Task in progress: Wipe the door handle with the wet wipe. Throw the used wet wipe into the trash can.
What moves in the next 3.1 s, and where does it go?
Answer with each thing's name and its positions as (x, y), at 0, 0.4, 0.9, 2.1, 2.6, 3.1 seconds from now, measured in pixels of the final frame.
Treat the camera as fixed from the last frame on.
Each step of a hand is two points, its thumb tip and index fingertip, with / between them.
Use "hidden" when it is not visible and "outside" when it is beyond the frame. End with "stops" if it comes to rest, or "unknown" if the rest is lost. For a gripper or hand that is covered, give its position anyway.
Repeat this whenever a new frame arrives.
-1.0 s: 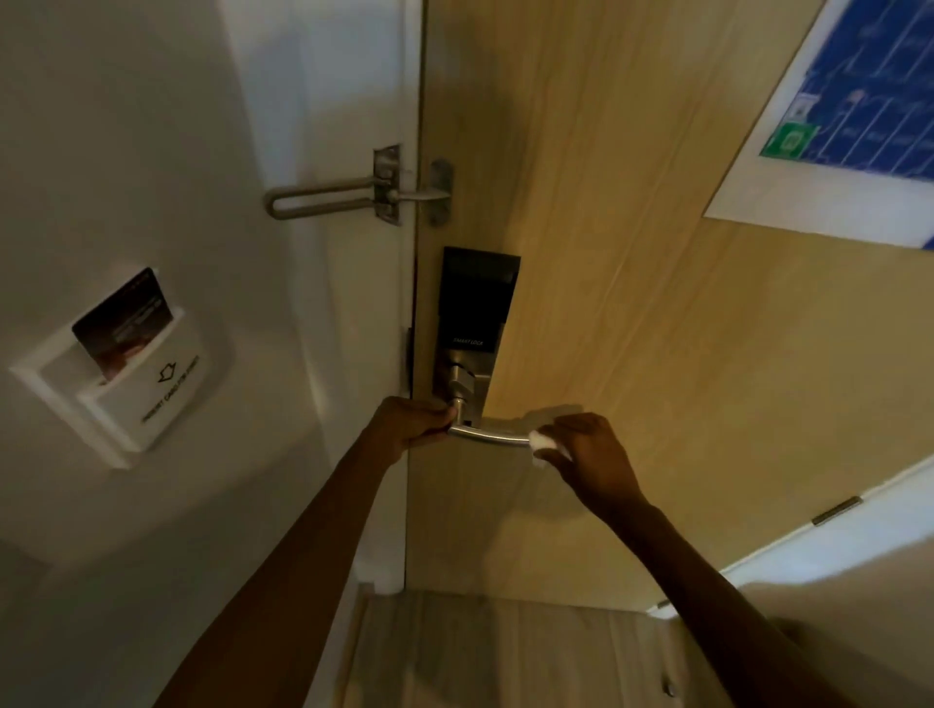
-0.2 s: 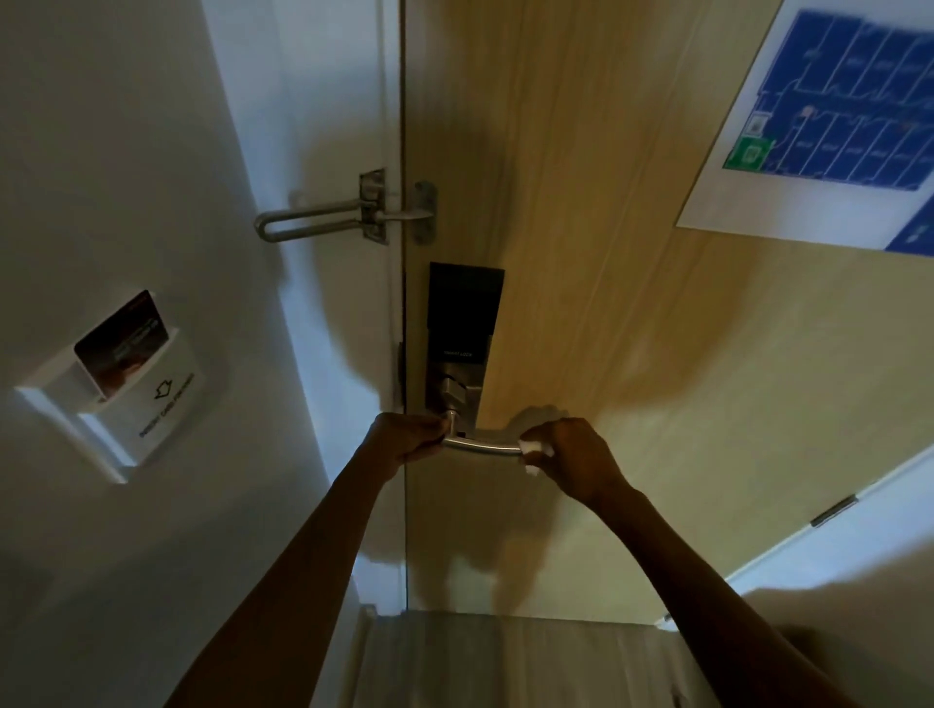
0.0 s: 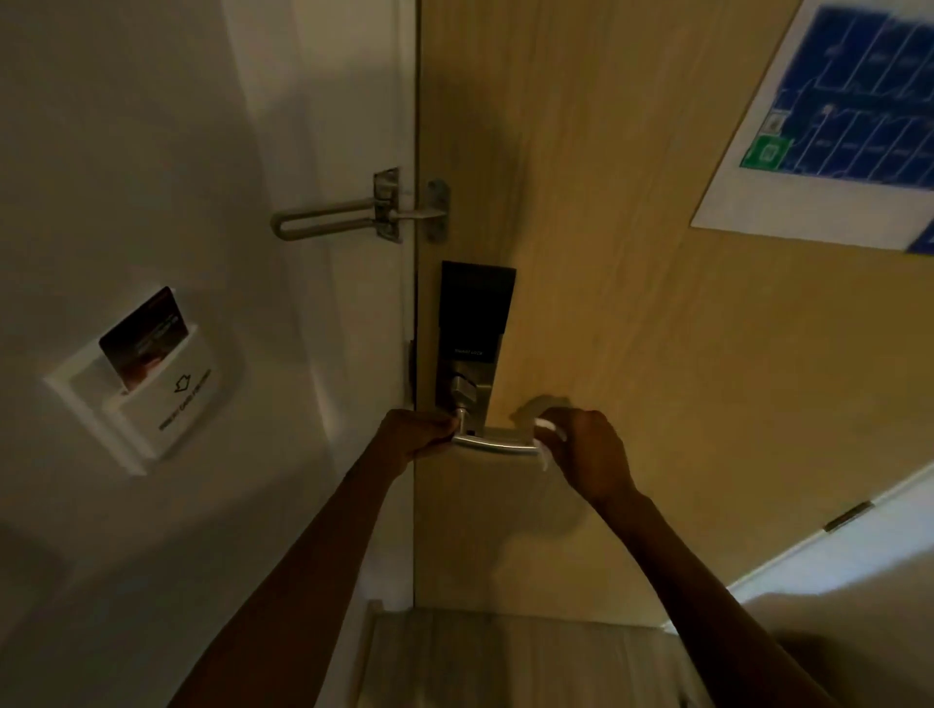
white wet wipe: (544, 441) (496, 442) (494, 458) (822, 647) outside outside
left hand: (456, 424)/(453, 425) (458, 425)/(454, 424) (456, 424)/(455, 422) (702, 622)/(733, 643) outside outside
right hand: (538, 429)/(536, 440) (496, 421)/(493, 409) (489, 452)/(497, 452) (835, 633)/(848, 647) outside outside

